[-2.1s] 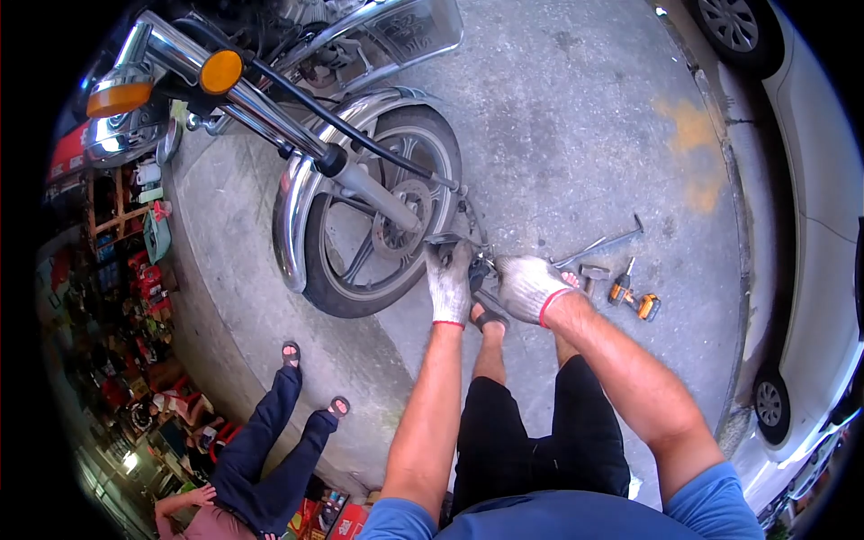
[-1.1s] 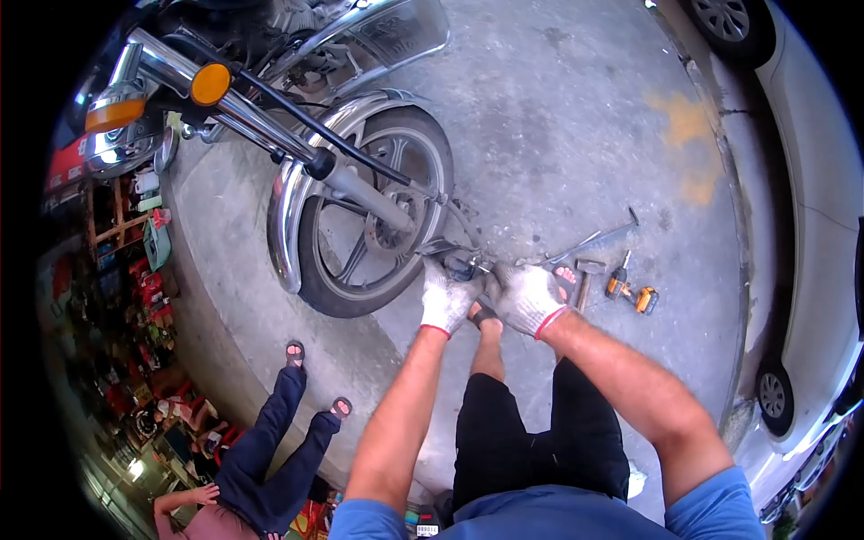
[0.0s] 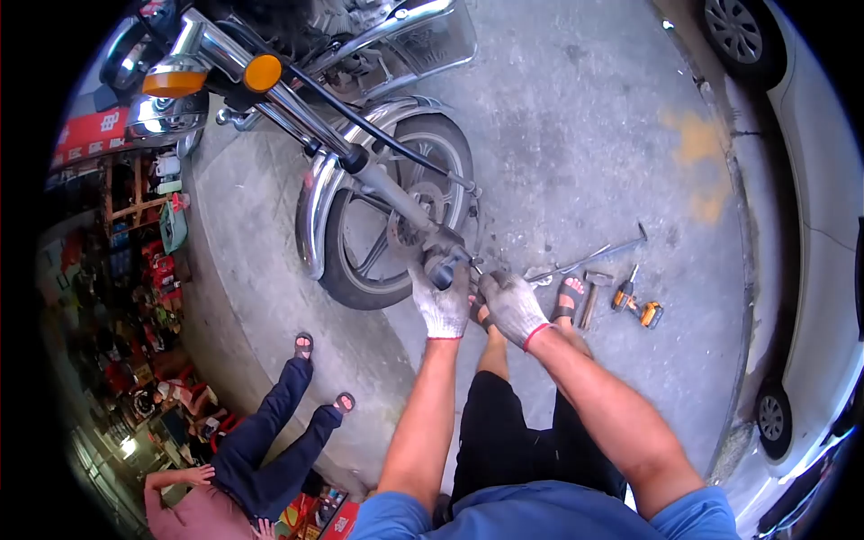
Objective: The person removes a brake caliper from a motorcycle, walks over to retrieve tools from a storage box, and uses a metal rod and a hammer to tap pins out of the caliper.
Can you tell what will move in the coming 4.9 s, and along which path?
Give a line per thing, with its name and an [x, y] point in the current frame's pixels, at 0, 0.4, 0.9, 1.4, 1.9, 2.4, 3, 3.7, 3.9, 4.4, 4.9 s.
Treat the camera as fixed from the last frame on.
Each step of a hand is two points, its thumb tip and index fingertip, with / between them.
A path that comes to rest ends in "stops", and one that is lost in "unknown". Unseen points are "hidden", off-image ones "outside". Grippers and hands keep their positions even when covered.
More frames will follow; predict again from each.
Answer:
black brake caliper: [443, 259] [446, 249] [461, 237] [456, 244] [483, 275] [497, 262] [505, 258] [497, 238] [481, 230] [468, 225] [483, 232]
small silver wrench: [477, 270] [476, 266] [486, 269] [497, 272] [510, 275] [522, 265] [530, 249] [619, 288] [612, 290] [609, 278] hidden
long dark T-handle rod: [597, 256] [597, 256] [597, 256] [597, 256] [597, 256] [597, 256] [597, 256] [597, 256] [597, 256] [574, 256] [584, 258]
left hand: [463, 266]/[429, 248] [431, 246]/[425, 240] [433, 232]/[437, 230] [421, 231]/[441, 227] [448, 250]/[463, 235] [474, 247]/[479, 236] [478, 243]/[492, 235] [477, 233]/[487, 221] [466, 226]/[469, 213] [454, 221]/[453, 208] [487, 237]/[480, 225]
right hand: [484, 290]/[487, 291] [479, 289]/[479, 289] [495, 291]/[492, 289] [487, 287]/[481, 299] [517, 296]/[513, 294] [536, 286]/[525, 287] [542, 270]/[539, 259] [621, 295]/[621, 295] [618, 293]/[625, 291] [552, 269]/[556, 269] [582, 268]/[580, 255]

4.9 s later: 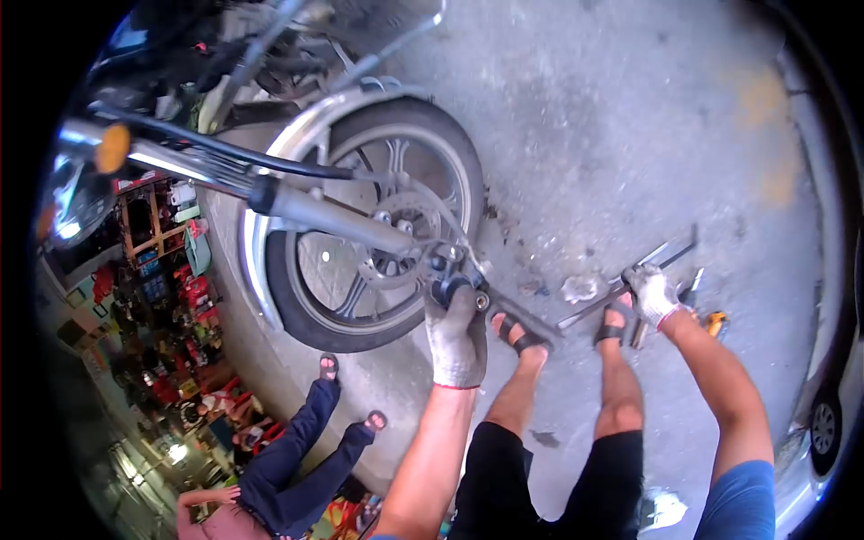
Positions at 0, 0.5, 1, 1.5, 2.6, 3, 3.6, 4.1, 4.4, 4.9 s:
black brake caliper: [455, 277] [496, 336] [526, 310] [524, 311] [510, 265] [511, 264] [490, 269] [491, 260] [439, 278] [455, 265]
long dark T-handle rod: [632, 286] [666, 275] [601, 256] [601, 247] hidden hidden [568, 259] [596, 230] [544, 231] [565, 231]
left hand: [459, 287]/[453, 264] [440, 316]/[514, 317] [426, 283]/[532, 285] [437, 299]/[521, 292] [475, 288]/[507, 259] [465, 279]/[506, 265] [451, 272]/[486, 243] [443, 284]/[474, 227] [439, 293]/[421, 262] [433, 279]/[427, 235]
right hand: [631, 293]/[628, 274] [652, 274]/[652, 267] [553, 276]/[550, 263] [545, 269]/[540, 253] [496, 274]/[564, 225] [500, 266]/[556, 238] [696, 313]/[691, 312] [672, 322]/[670, 324] [670, 293]/[667, 304] [666, 318]/[671, 317]

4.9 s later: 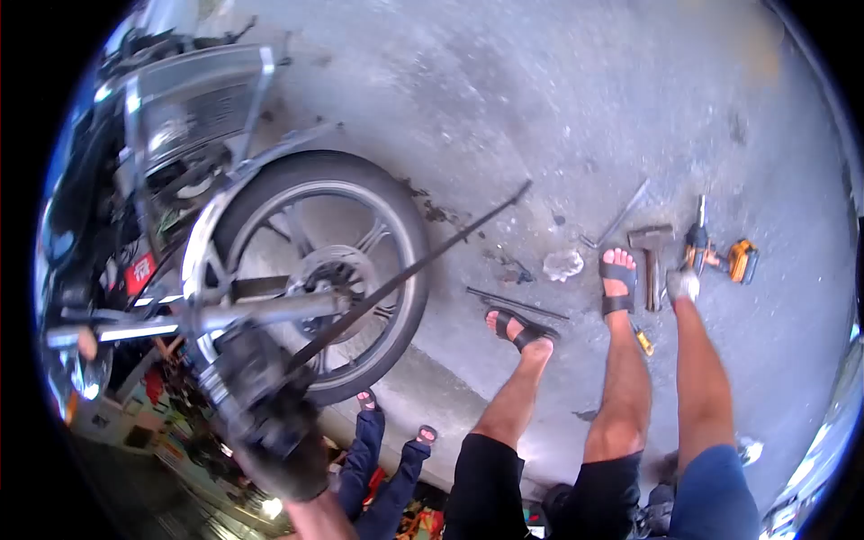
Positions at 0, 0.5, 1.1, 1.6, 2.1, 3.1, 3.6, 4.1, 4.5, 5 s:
black brake caliper: [259, 385] [248, 373] [211, 389] [219, 377] [216, 378] [232, 374] [233, 364] [221, 372] [243, 341] [242, 351]
small silver wrench: hidden [270, 411] [138, 425] [150, 408] [164, 390] [197, 360] [174, 365] [647, 186] hidden hidden
long dark T-handle rod: [412, 270] [264, 368] hidden hidden hidden hidden hidden [236, 366] [361, 272] [381, 274]
left hand: [219, 419]/[233, 364] [225, 386]/[254, 358] [194, 401]/[234, 367] [202, 390]/[240, 359] [195, 390]/[236, 354] [211, 386]/[247, 355] [211, 377]/[243, 343] [202, 382]/[226, 352] [193, 379]/[213, 335] [196, 394]/[222, 355]
right hand: [676, 269]/[684, 265] [261, 500]/[245, 453] [137, 437]/[138, 421] [135, 429]/[138, 427] [185, 431]/[174, 402] [203, 424]/[204, 393] [151, 420]/[158, 365] [661, 238]/[652, 206] [691, 286]/[695, 278] [649, 259]/[659, 253]

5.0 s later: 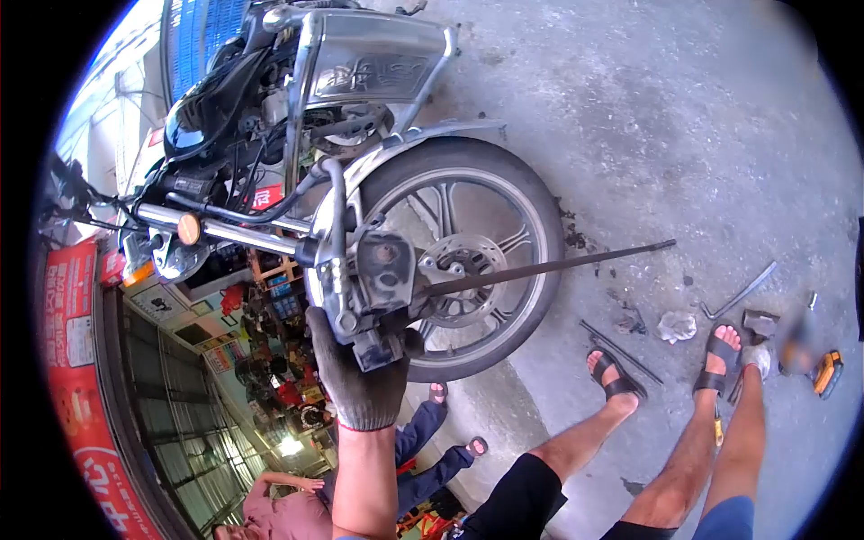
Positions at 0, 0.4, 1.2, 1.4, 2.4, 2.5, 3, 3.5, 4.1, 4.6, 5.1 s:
black brake caliper: [378, 290] [355, 315] [364, 336] [352, 338] [357, 321] [354, 318] [378, 330] [370, 321] [379, 325] [404, 304] [383, 318]
long dark T-handle rod: [547, 267] [443, 328] [376, 356] [367, 360] [384, 349] [383, 350] [390, 346] [388, 351] [394, 353] [418, 347] [402, 357]
wooden-handled hammer: [756, 337] [755, 421] [262, 369] [238, 371] [213, 390] [187, 401] [223, 405] [211, 409] [193, 410] [180, 412] [193, 413]
left hand: [306, 311]/[354, 286] [311, 309]/[355, 286] [386, 397]/[359, 308] [371, 396]/[355, 321] [370, 361]/[371, 315] [364, 351]/[369, 313] [378, 350]/[380, 313] [373, 341]/[373, 305] [388, 357]/[386, 320] [414, 345]/[416, 312] [391, 361]/[396, 319]
right hand: [752, 346]/[762, 342] [738, 419]/[753, 404] [355, 338]/[378, 321] [330, 344]/[344, 327] [276, 379]/[290, 370] [230, 396]/[244, 396] [285, 419]/[292, 400] [282, 426]/[287, 411] [249, 422]/[251, 410] [232, 427]/[232, 414] [255, 430]/[254, 417]

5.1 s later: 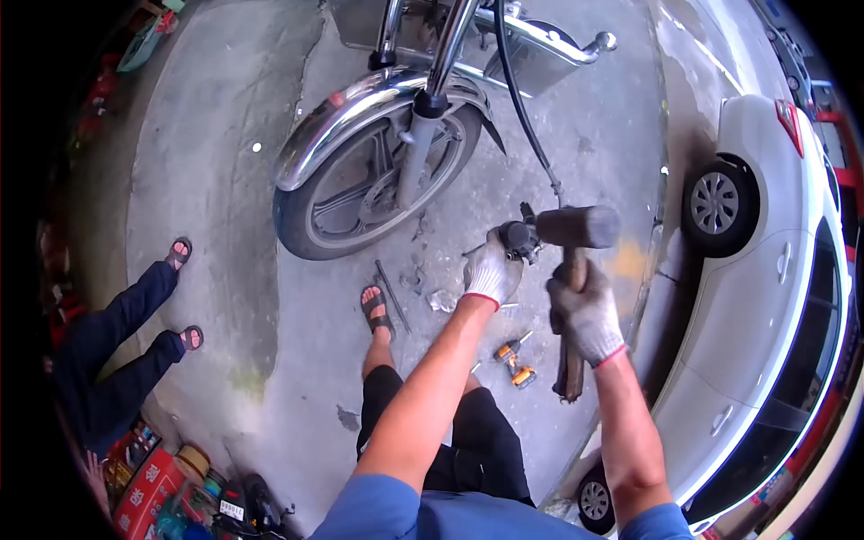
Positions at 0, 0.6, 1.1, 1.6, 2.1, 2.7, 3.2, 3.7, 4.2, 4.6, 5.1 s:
black brake caliper: [520, 238] [513, 233] [514, 233] [506, 229] [522, 226] [514, 226] [500, 228] [510, 251] [504, 253] [496, 242] [505, 249]
long dark T-handle rod: [474, 250] [471, 246] [469, 243] [462, 243] [455, 243] [448, 244] [440, 246] [464, 256] hidden hidden hidden
wooden-handled hammer: [575, 263] [566, 255] [552, 253] [565, 250] [544, 259] [534, 254] [532, 268] [545, 294] [513, 296] [494, 278] [506, 282]
left hand: [513, 259]/[499, 234] [503, 249]/[487, 231] [513, 250]/[498, 229] [496, 247]/[486, 227] [522, 254]/[497, 227] [521, 253]/[495, 223] [508, 257]/[477, 228] [512, 269]/[495, 245] [502, 279]/[503, 257] [498, 263]/[506, 246] [509, 271]/[512, 260]
right hand: [552, 284]/[560, 276] [543, 274]/[552, 266] [530, 270]/[538, 260] [541, 269]/[549, 261] [530, 276]/[535, 272] [520, 277]/[527, 272] [517, 289]/[522, 283] [524, 312]/[531, 306] [498, 297]/[498, 301] [476, 285]/[477, 285] [490, 289]/[491, 288]

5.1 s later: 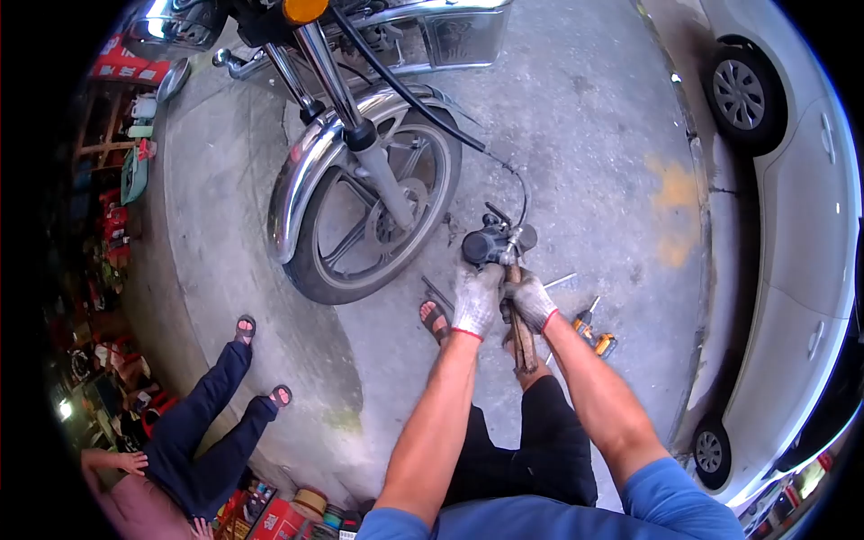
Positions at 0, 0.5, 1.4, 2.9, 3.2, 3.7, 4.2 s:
black brake caliper: [487, 244] [508, 247] [512, 244] [518, 243] [517, 236] [531, 235] [525, 230]
long dark T-handle rod: hidden [474, 244] [462, 263] [472, 256] [468, 257] [472, 253] [472, 251]
wooden-handled hammer: [514, 273] [600, 281] [538, 265] [553, 264] [559, 274] [546, 262] [562, 270]
left hand: [500, 266]/[500, 253] [520, 264]/[499, 242] [524, 262]/[490, 242] [545, 252]/[512, 239] [524, 251]/[506, 239] [542, 250]/[510, 236] [526, 251]/[510, 241]
right hand: [499, 286]/[501, 284] [580, 305]/[587, 296] [525, 294]/[530, 272] [544, 287]/[544, 274] [543, 297]/[548, 289] [537, 284]/[536, 273] [537, 309]/[538, 296]

